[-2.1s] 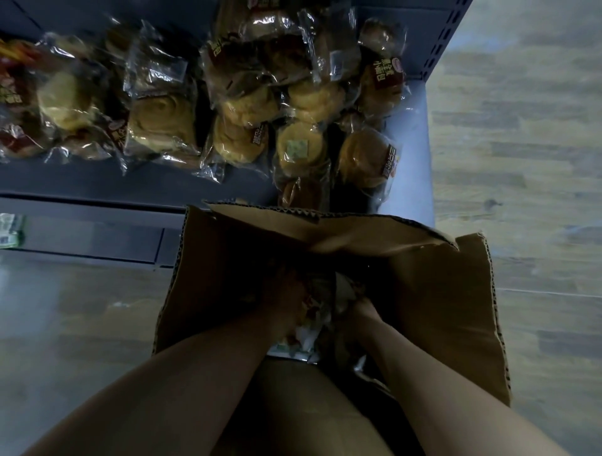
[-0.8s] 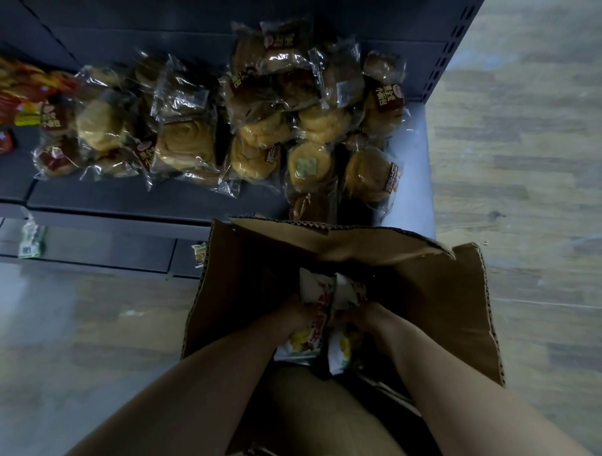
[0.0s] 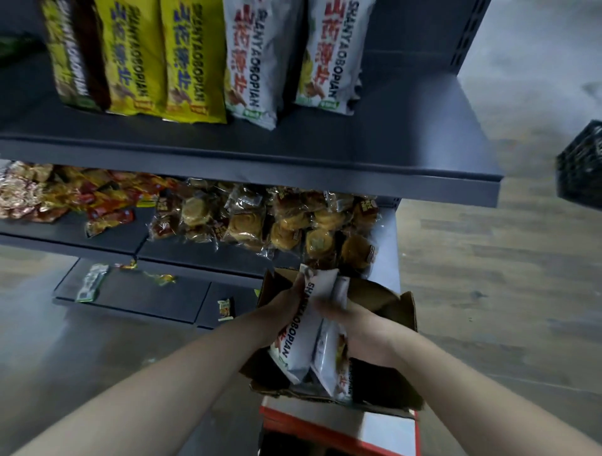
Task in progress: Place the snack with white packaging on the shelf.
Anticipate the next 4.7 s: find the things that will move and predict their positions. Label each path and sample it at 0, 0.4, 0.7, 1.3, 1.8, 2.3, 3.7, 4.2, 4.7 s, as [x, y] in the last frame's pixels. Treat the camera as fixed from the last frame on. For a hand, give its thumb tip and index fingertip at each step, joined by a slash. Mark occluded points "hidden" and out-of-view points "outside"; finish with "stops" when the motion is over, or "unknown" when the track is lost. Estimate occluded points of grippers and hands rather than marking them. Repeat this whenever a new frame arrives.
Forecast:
white snack bag: [301, 324] [300, 264] [317, 149] [318, 73] [339, 86] [335, 95] [312, 107] stops
white snack bag: [333, 340] [338, 270] [364, 148] [372, 103] [381, 58] [373, 54] [439, 16] [433, 3] [400, 23]
left hand: [307, 267]/[321, 295] [262, 211]/[291, 210] [341, 133]/[270, 57] [351, 95]/outside [351, 98]/[290, 25] [355, 140]/[299, 64] [438, 59]/[424, 22] [433, 54]/[401, 7] [392, 83]/[376, 43]
right hand: [306, 301]/[304, 296] [288, 227]/[291, 212] [320, 75]/[311, 89] [328, 53]/[313, 72] [353, 13]/[383, 17] [348, 7]/[388, 9] [429, 3]/[413, 17] [399, 25]/[410, 34] [391, 48]/[397, 42]

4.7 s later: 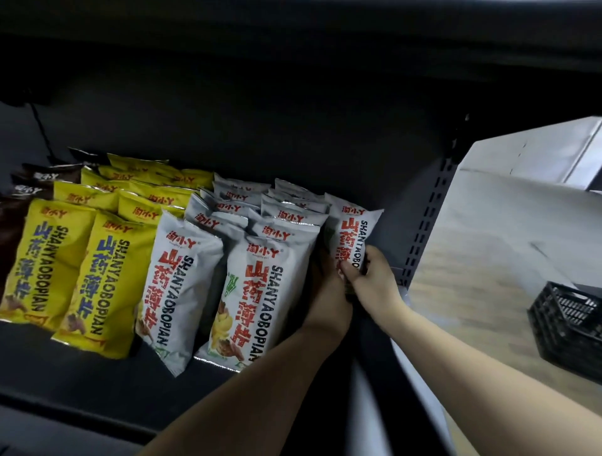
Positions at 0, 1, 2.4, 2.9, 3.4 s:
left hand: [344, 292]/[328, 251] [355, 294]/[349, 263] outside unknown
right hand: [341, 261]/[348, 255] [371, 274]/[360, 283] outside unknown

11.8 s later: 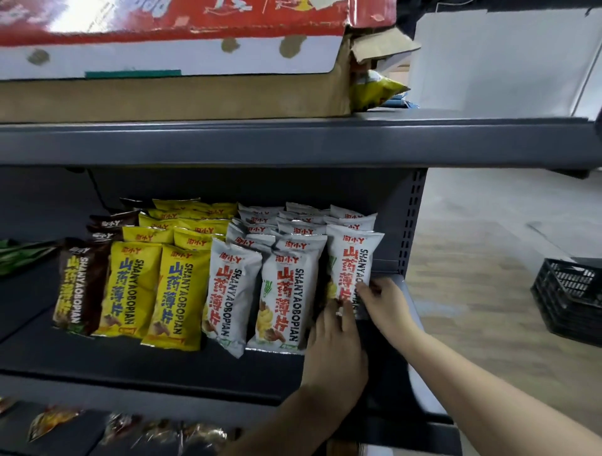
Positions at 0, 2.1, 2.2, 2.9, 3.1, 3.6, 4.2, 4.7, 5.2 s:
white snack bag: [351, 268] hidden hidden hidden hidden [354, 243] stops
white snack bag: hidden hidden hidden outside outside outside outside [334, 367] [362, 280]

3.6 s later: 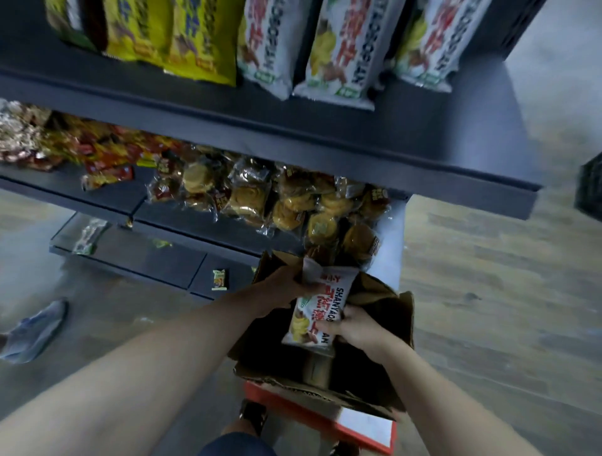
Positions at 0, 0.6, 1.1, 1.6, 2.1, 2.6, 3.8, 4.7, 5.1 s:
white snack bag: [348, 47] [348, 47] [348, 47] [348, 47] [348, 47] [348, 47] [348, 47] [380, 13] [370, 12]
white snack bag: [320, 306] [344, 243] [455, 45] outside outside [457, 13] [465, 19] [455, 31] [455, 31]
left hand: [324, 289]/[322, 278] [348, 136]/[357, 177] outside outside [467, 47]/[411, 6] [466, 75]/[404, 19] [461, 97]/[405, 30] [348, 78]/outside [349, 75]/outside
right hand: [315, 327]/[315, 315] [316, 241]/[357, 197] [364, 82]/[446, 18] outside outside outside outside [347, 58]/[372, 24] [349, 62]/[371, 39]

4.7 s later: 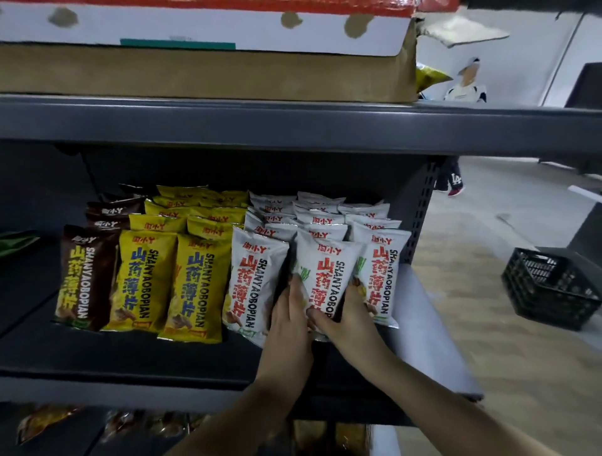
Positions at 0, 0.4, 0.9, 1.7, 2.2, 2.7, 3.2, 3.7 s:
white snack bag: [325, 280] [317, 277] [300, 287] [307, 280] [300, 280] stops
left hand: [312, 319]/[292, 270] [312, 315]/[288, 267] [263, 310]/[257, 266] [272, 286]/[256, 248] [194, 337]/[203, 268] [192, 321]/[189, 275] [165, 300]/[140, 255] [168, 308]/[139, 264]
right hand: [309, 308]/[321, 282] [310, 305]/[322, 286] [300, 288]/[316, 250] [294, 286]/[294, 266] [253, 338]/[244, 282] [228, 326]/[224, 300] [191, 319]/[189, 276] [182, 313]/[187, 287]

